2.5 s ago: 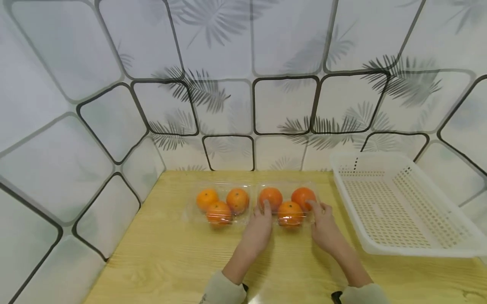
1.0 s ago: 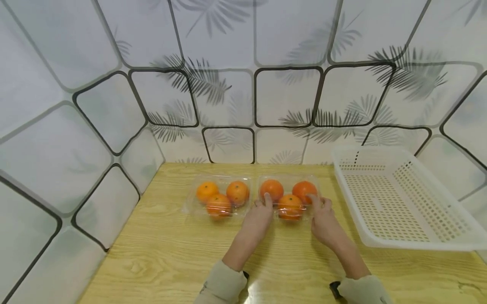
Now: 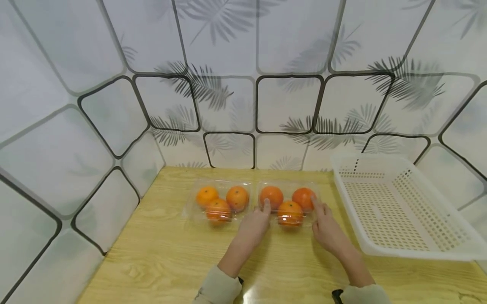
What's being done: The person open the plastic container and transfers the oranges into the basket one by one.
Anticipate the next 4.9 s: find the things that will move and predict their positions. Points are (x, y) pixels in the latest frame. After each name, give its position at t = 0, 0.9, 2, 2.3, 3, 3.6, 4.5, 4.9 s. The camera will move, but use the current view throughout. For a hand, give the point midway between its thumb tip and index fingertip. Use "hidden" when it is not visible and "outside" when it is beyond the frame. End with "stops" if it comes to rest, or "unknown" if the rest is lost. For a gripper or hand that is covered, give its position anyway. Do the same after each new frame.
clear plastic clamshell container: (288, 203) (288, 204) (289, 204) (289, 203) (291, 200) (290, 192) stops
left hand: (266, 210) (267, 210) (264, 208) (261, 207) (261, 209) (265, 221) (264, 216) (261, 212)
right hand: (314, 208) (314, 209) (317, 206) (316, 200) (321, 178) (323, 162) (319, 169) (318, 177)

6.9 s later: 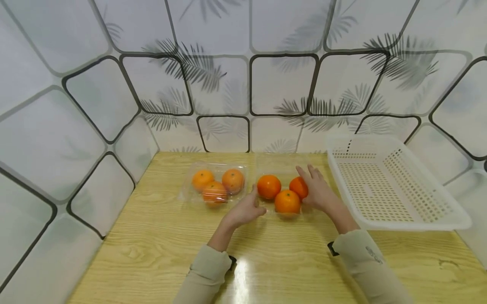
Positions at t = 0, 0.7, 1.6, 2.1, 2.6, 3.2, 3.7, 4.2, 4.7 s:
orange: (300, 187) (299, 188) (302, 181) (299, 169) (322, 148) (349, 144) (351, 156) (346, 162) (345, 164)
right hand: (300, 183) (296, 189) (297, 182) (296, 169) (318, 145) (345, 139) (346, 153) (340, 160) (341, 161)

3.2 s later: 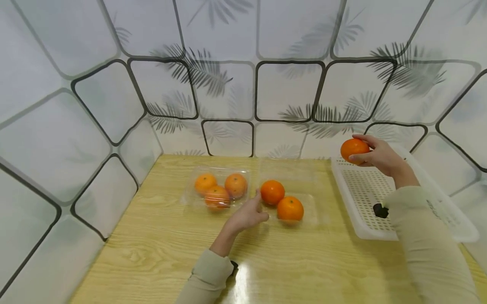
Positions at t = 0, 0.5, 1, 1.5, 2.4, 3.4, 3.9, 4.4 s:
orange: (355, 151) (356, 163) (351, 169) stops
right hand: (350, 146) (351, 160) (345, 167) (345, 168) (345, 168) (352, 165) (353, 159) (338, 157)

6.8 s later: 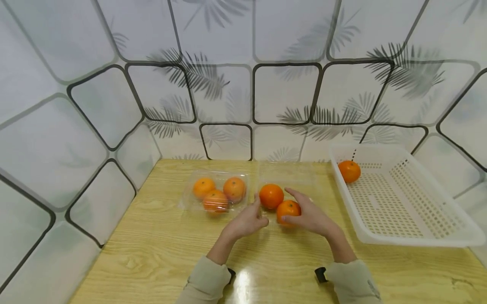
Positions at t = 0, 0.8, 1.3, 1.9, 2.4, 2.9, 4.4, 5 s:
orange: (288, 213) (289, 212) (290, 212) (291, 210) (293, 210) (293, 208) (318, 170) (347, 153)
right hand: (283, 203) (283, 204) (284, 206) (286, 206) (287, 206) (288, 204) (313, 165) (342, 146)

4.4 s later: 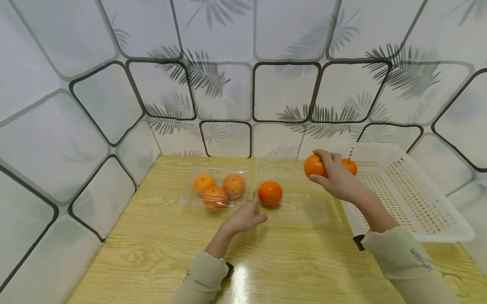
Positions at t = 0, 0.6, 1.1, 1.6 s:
orange: (317, 167) (345, 151) (361, 146) (367, 153)
right hand: (311, 163) (340, 145) (358, 139) (364, 146)

